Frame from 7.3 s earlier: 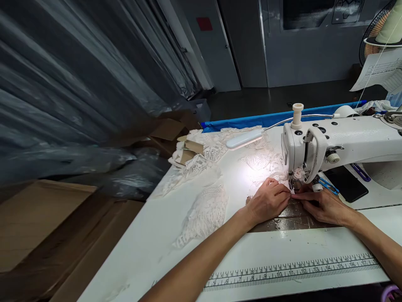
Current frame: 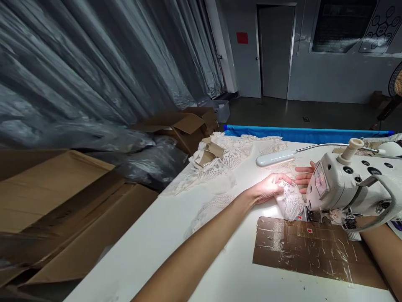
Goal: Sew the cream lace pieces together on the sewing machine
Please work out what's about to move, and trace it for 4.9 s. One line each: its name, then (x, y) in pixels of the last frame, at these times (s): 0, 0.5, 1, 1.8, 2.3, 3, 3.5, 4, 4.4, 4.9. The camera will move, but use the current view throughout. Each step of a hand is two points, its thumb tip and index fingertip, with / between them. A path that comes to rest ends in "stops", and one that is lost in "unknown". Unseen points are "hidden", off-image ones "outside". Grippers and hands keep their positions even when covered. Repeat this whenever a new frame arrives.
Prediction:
cream lace garment piece: (290, 201) (287, 206) (282, 187) (289, 208) (291, 221) (291, 234) (298, 270) (295, 263) (294, 257) (294, 260)
left hand: (288, 194)/(292, 186) (294, 190)/(290, 186) (299, 206)/(296, 211) (299, 243)/(297, 246) (300, 251)/(305, 254) (314, 284)/(314, 280) (305, 251)/(297, 244) (297, 239)/(291, 229) (293, 223)/(286, 226) (297, 228)/(298, 223)

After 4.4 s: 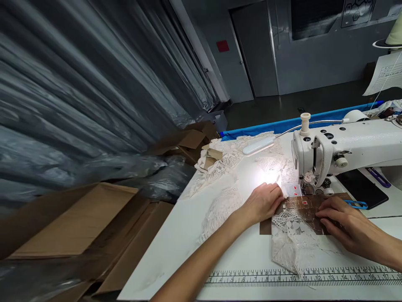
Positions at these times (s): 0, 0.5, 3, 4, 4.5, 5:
cream lace garment piece: (290, 223) (288, 224) (283, 235) (280, 234) (276, 229) (271, 228)
blue thread snips: (354, 204) (354, 204) (354, 204) (290, 198) (300, 208) (276, 190)
left hand: (286, 197)/(282, 202) (289, 200)/(290, 197) (286, 205)/(288, 187) (285, 207)/(290, 189) (265, 189)/(270, 180) (257, 204)/(263, 202)
right hand: (324, 217)/(315, 218) (307, 234)/(295, 222) (341, 209)/(336, 203) (291, 195)/(302, 209) (298, 205)/(297, 196) (266, 186)/(278, 204)

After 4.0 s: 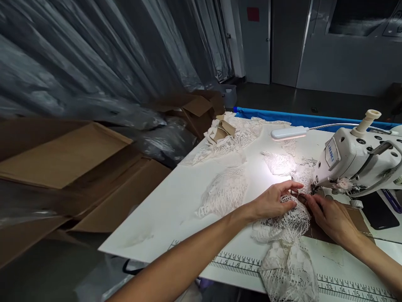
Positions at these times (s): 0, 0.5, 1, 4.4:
cream lace garment piece: (286, 231) (282, 225) (280, 223) (285, 223)
blue thread snips: (305, 198) (317, 213) (299, 187) hidden
left hand: (297, 205)/(304, 188) (278, 181)/(284, 173) (266, 193)/(273, 193) (298, 167)/(296, 168)
right hand: (305, 195)/(311, 211) (313, 208)/(310, 197) (288, 179)/(293, 200) unknown

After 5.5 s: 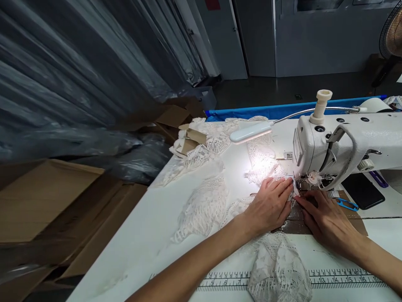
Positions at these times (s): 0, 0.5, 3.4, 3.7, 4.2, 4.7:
cream lace garment piece: (276, 235) (277, 229) (265, 201) (261, 197) (267, 208) (292, 208)
left hand: (290, 201)/(296, 190) (289, 194)/(296, 187) (230, 235)/(250, 226) (272, 228)/(278, 213) (276, 245)/(279, 245) (291, 223)/(299, 203)

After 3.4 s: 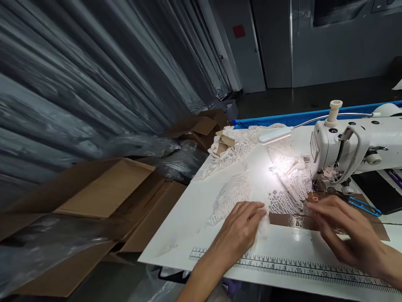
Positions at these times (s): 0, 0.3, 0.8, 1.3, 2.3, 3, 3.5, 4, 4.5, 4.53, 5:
cream lace garment piece: (284, 195) (280, 191) (285, 201) (309, 204) (299, 192) (298, 194) (299, 196) (299, 197) stops
left hand: (254, 219)/(271, 214) (290, 218)/(296, 205) (293, 233)/(296, 234) (307, 217)/(315, 200) (319, 205)/(314, 200) (311, 202)/(309, 199) (310, 202)/(308, 191) (313, 206)/(314, 192) (314, 205)/(313, 193) (315, 205)/(313, 193) (316, 212)/(316, 196)

